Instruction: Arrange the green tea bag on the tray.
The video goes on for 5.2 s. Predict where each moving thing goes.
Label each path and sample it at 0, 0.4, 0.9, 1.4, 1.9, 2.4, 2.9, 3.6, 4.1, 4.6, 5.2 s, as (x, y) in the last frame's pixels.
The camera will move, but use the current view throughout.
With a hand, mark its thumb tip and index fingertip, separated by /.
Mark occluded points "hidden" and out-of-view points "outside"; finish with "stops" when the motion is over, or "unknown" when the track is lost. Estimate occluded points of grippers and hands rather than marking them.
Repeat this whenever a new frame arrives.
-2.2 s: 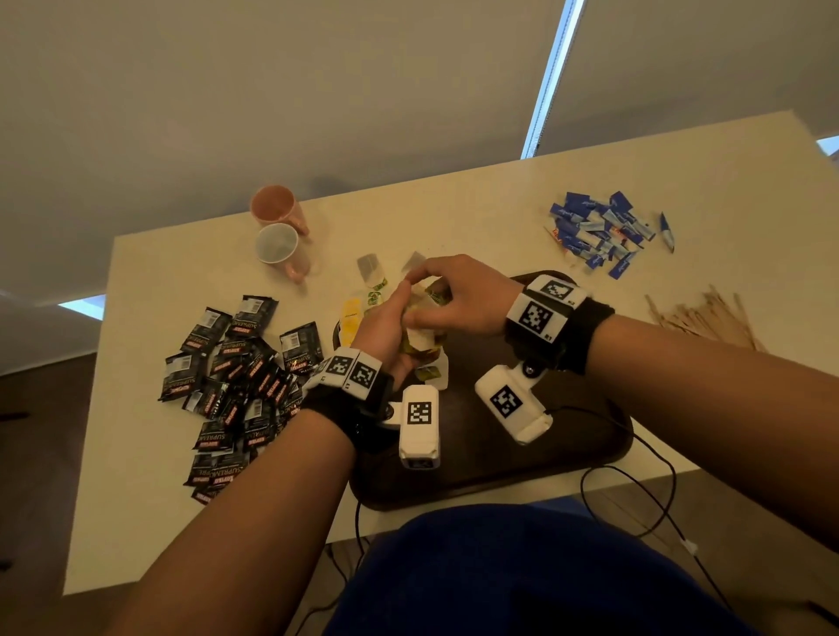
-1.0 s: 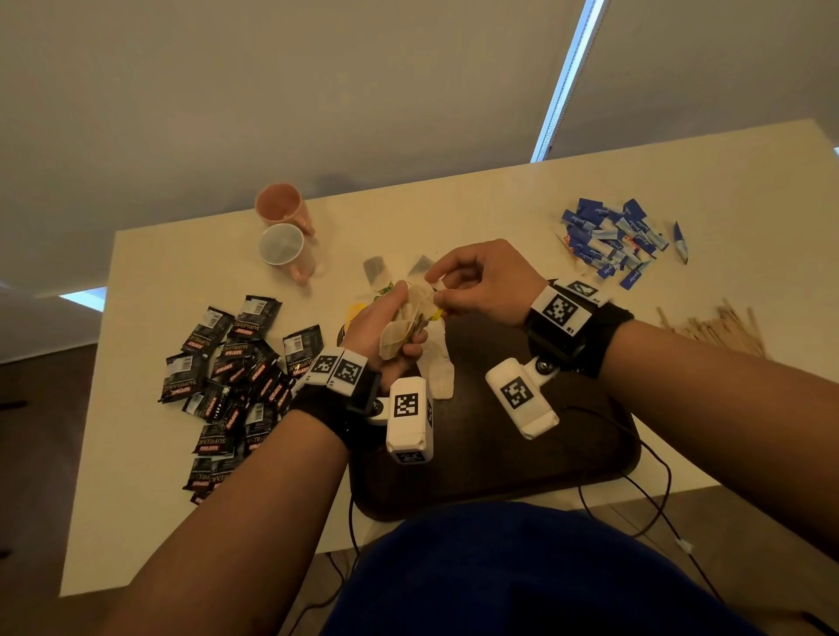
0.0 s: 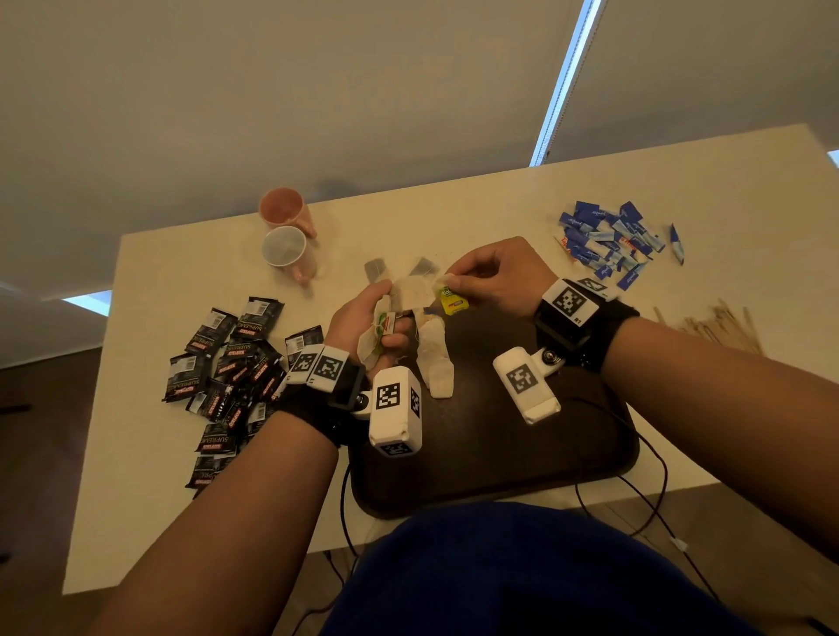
bunch of green tea bags: (379, 332) (371, 341) (381, 342) (383, 338) (381, 325) (379, 317) (387, 298) (369, 272) (367, 260) (368, 262) (379, 304)
green tea bag with yellow-green tag: (419, 291) (449, 303) (454, 263) (471, 230) (451, 277) (439, 291) (424, 283) (421, 274) (420, 257) (425, 266) (429, 318)
left hand: (393, 283)/(412, 301) (394, 286)/(399, 315) (395, 301)/(414, 315) (394, 317)/(407, 315) (413, 279)/(413, 288) (404, 264)/(401, 287) (439, 291)/(427, 271) (410, 256)/(412, 256) (405, 239)/(406, 238) (409, 243)/(409, 246) (420, 298)/(421, 303)
right hand: (448, 278)/(445, 276) (458, 286)/(457, 284) (467, 241)/(466, 241) (485, 203)/(480, 204) (447, 253)/(449, 248) (432, 263)/(435, 263) (426, 261)/(434, 265) (424, 282)/(426, 282) (420, 323)/(410, 329) (440, 329)/(434, 323) (425, 258)/(420, 249)

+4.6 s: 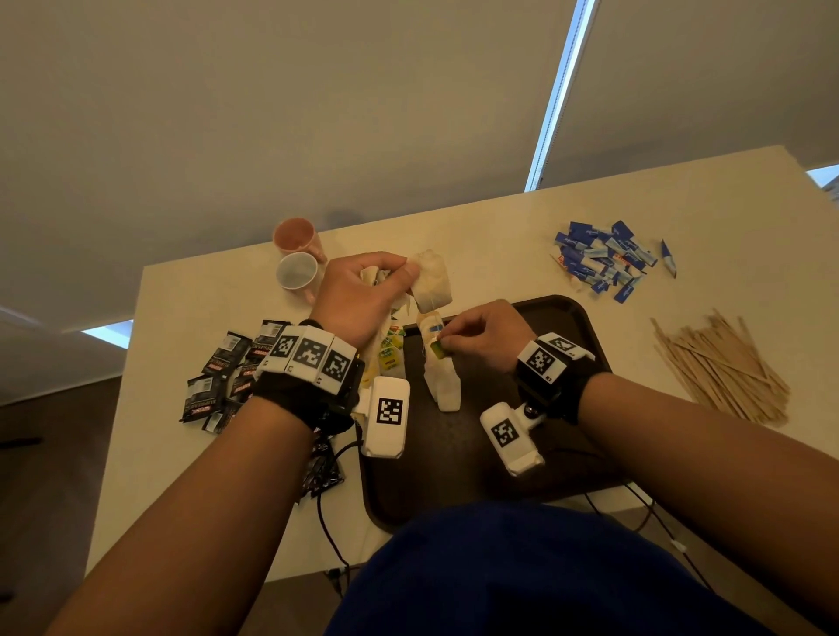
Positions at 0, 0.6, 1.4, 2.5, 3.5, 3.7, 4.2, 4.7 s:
bunch of green tea bags: (378, 278) (388, 317) (341, 324) (317, 315) (320, 331) (321, 331) (318, 330) (296, 324)
green tea bag with yellow-green tag: (430, 281) (435, 328) (395, 333) (392, 376) (367, 373) stops
green tea bag with yellow-green tag: hidden hidden hidden hidden hidden (325, 317) (374, 281) (412, 280)
left hand: (415, 260)/(415, 263) (426, 310)/(427, 315) (377, 312)/(380, 318) (345, 300)/(353, 311) (317, 287)/(332, 298) (315, 286)/(330, 300) (318, 281)/(329, 299) (299, 293)/(299, 302)
right hand: (445, 341)/(439, 336) (430, 274)/(425, 265) (399, 317)/(399, 313) (389, 362)/(395, 355) (323, 345)/(318, 341) (325, 305)/(327, 301) (375, 263)/(370, 265) (401, 266)/(394, 266)

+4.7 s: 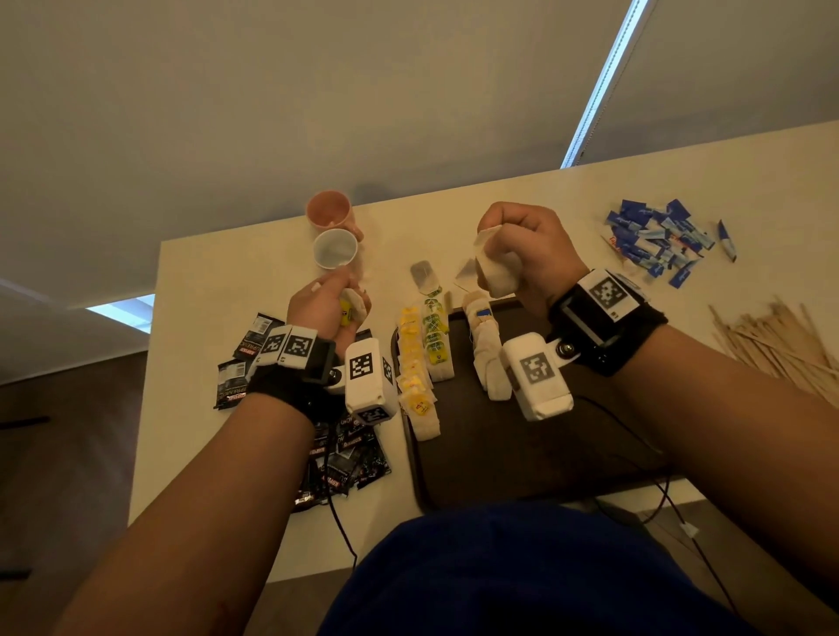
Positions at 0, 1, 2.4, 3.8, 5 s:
bunch of green tea bags: (350, 309) (383, 275) (380, 252) (381, 283) (368, 287)
green tea bag with yellow-green tag: (497, 264) (447, 260) (444, 260) (446, 299) (441, 369)
left hand: (352, 275)/(354, 285) (427, 276)/(426, 276) (426, 240)/(427, 243) (418, 274)/(420, 282) (404, 272)/(405, 286)
right hand: (483, 247)/(478, 247) (450, 245)/(443, 245) (455, 308)/(454, 303) (456, 294)/(454, 292) (446, 339)/(449, 342)

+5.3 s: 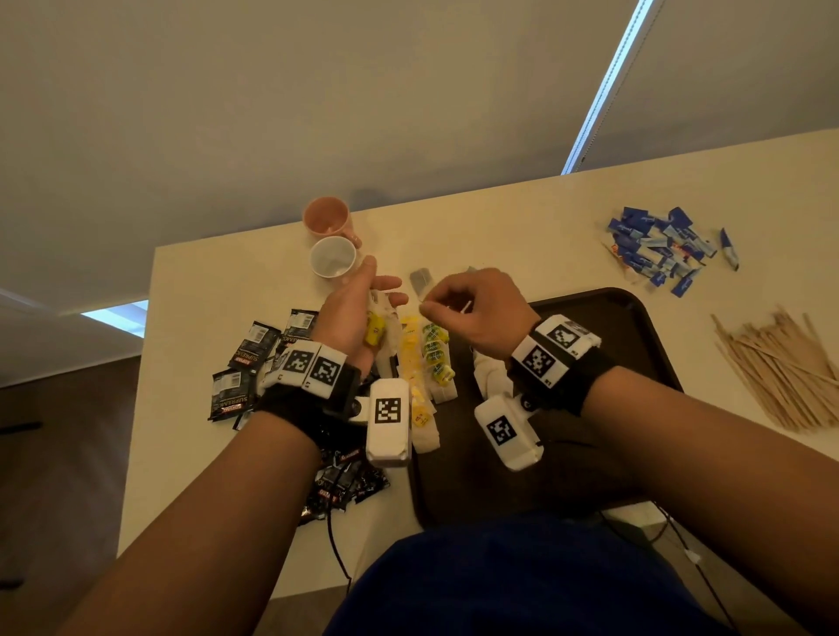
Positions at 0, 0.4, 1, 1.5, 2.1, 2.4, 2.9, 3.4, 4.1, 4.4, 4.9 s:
bunch of green tea bags: (376, 324) (382, 332) (375, 340) (378, 311) (383, 270) (386, 266) (383, 265) (389, 290) (388, 307) (386, 308) (376, 303)
green tea bag with white-green tag: hidden (403, 317) (462, 287) (451, 293) (443, 271) (447, 268) (445, 266) (453, 300) (444, 314) (441, 313) (446, 396)
left hand: (371, 260)/(401, 285) (384, 287)/(398, 289) (395, 288)/(392, 295) (434, 278)/(436, 278) (427, 258)/(428, 260) (430, 254)/(434, 255) (427, 253)/(429, 254) (432, 287)/(436, 287) (427, 298)/(428, 303) (423, 299)/(427, 303) (412, 291)/(414, 298)
right hand: (419, 305)/(422, 308) (414, 324)/(418, 319) (463, 265)/(454, 270) (446, 281)/(450, 261) (444, 323)/(453, 316) (443, 320)/(436, 320) (454, 353)/(435, 347) (464, 290)/(458, 292) (454, 299)/(447, 278) (453, 306)/(454, 303) (444, 384)/(444, 381)

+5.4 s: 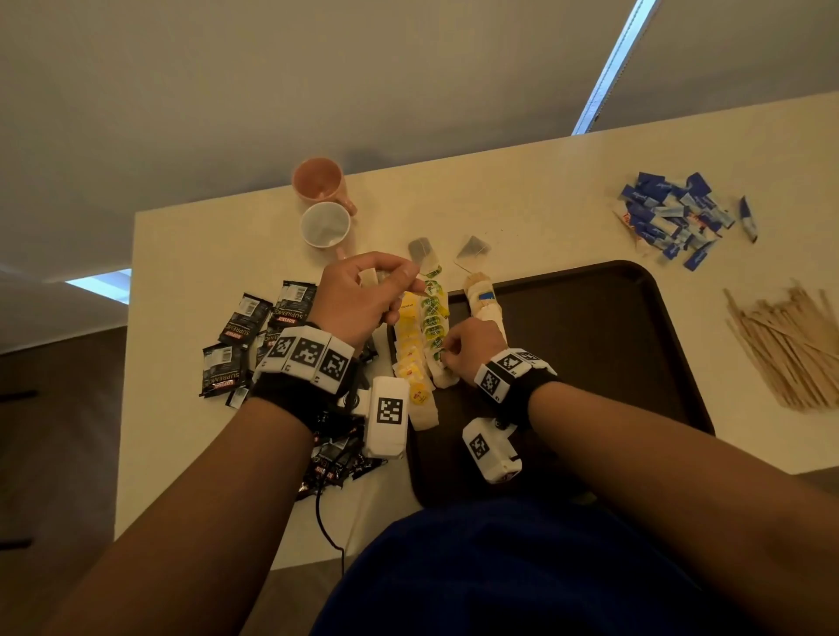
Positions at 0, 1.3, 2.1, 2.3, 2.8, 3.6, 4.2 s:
bunch of green tea bags: (372, 277) (388, 336) (382, 326) (377, 322) hidden hidden hidden
green tea bag with yellow-green tag: hidden (441, 283) (428, 279) (425, 271) (430, 272) (430, 282) (421, 246)
left hand: (410, 265)/(411, 272) (413, 281)/(419, 283) (425, 276)/(419, 273) (422, 271)/(415, 264) (430, 292)/(430, 268) (414, 251)/(418, 255) (405, 216)/(408, 222)
right hand: (443, 348)/(443, 344) (441, 273)/(451, 264) (447, 260)/(439, 268) (442, 290)/(435, 264) (451, 255)/(435, 268) (430, 269)/(430, 290) (427, 317)/(418, 325)

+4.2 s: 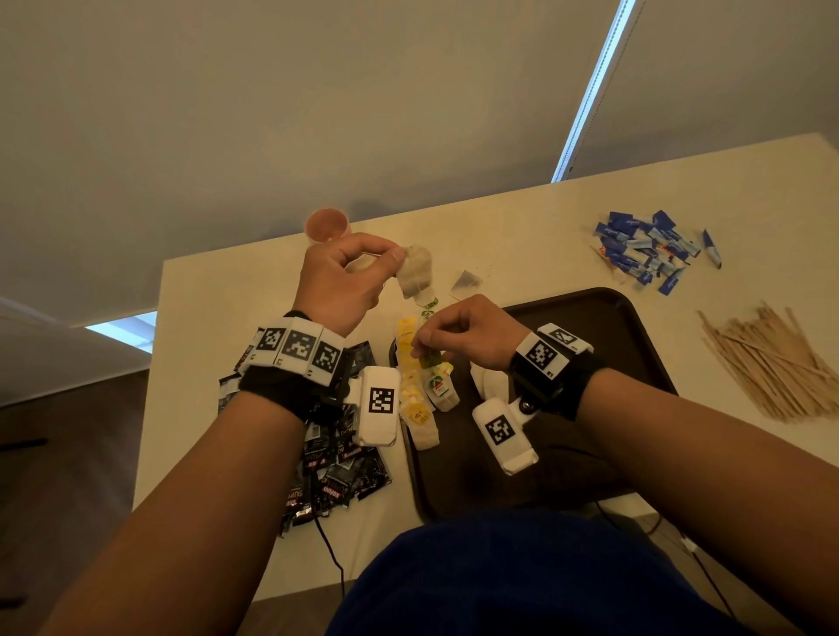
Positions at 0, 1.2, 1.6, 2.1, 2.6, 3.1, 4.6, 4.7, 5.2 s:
green tea bag with yellow-green tag: (414, 271) (448, 322) (426, 318) (433, 321) (445, 407) stops
green tea bag with yellow-green tag: hidden hidden hidden hidden hidden hidden (415, 328) (417, 327) (430, 305)
left hand: (400, 247)/(403, 250) (435, 300)/(434, 302) (411, 298)/(412, 303) (403, 293)/(404, 298) (404, 306)/(407, 319) (383, 297)/(400, 322) (403, 320)/(428, 303) (404, 319)/(429, 299) (414, 287)/(418, 282)
right hand: (422, 334)/(415, 342) (436, 273)/(434, 270) (440, 278)/(431, 284) (443, 321)/(443, 316) (445, 398)/(449, 398) (448, 383)/(452, 380) (421, 319)/(414, 312) (422, 314)/(421, 310) (429, 288)/(432, 268)

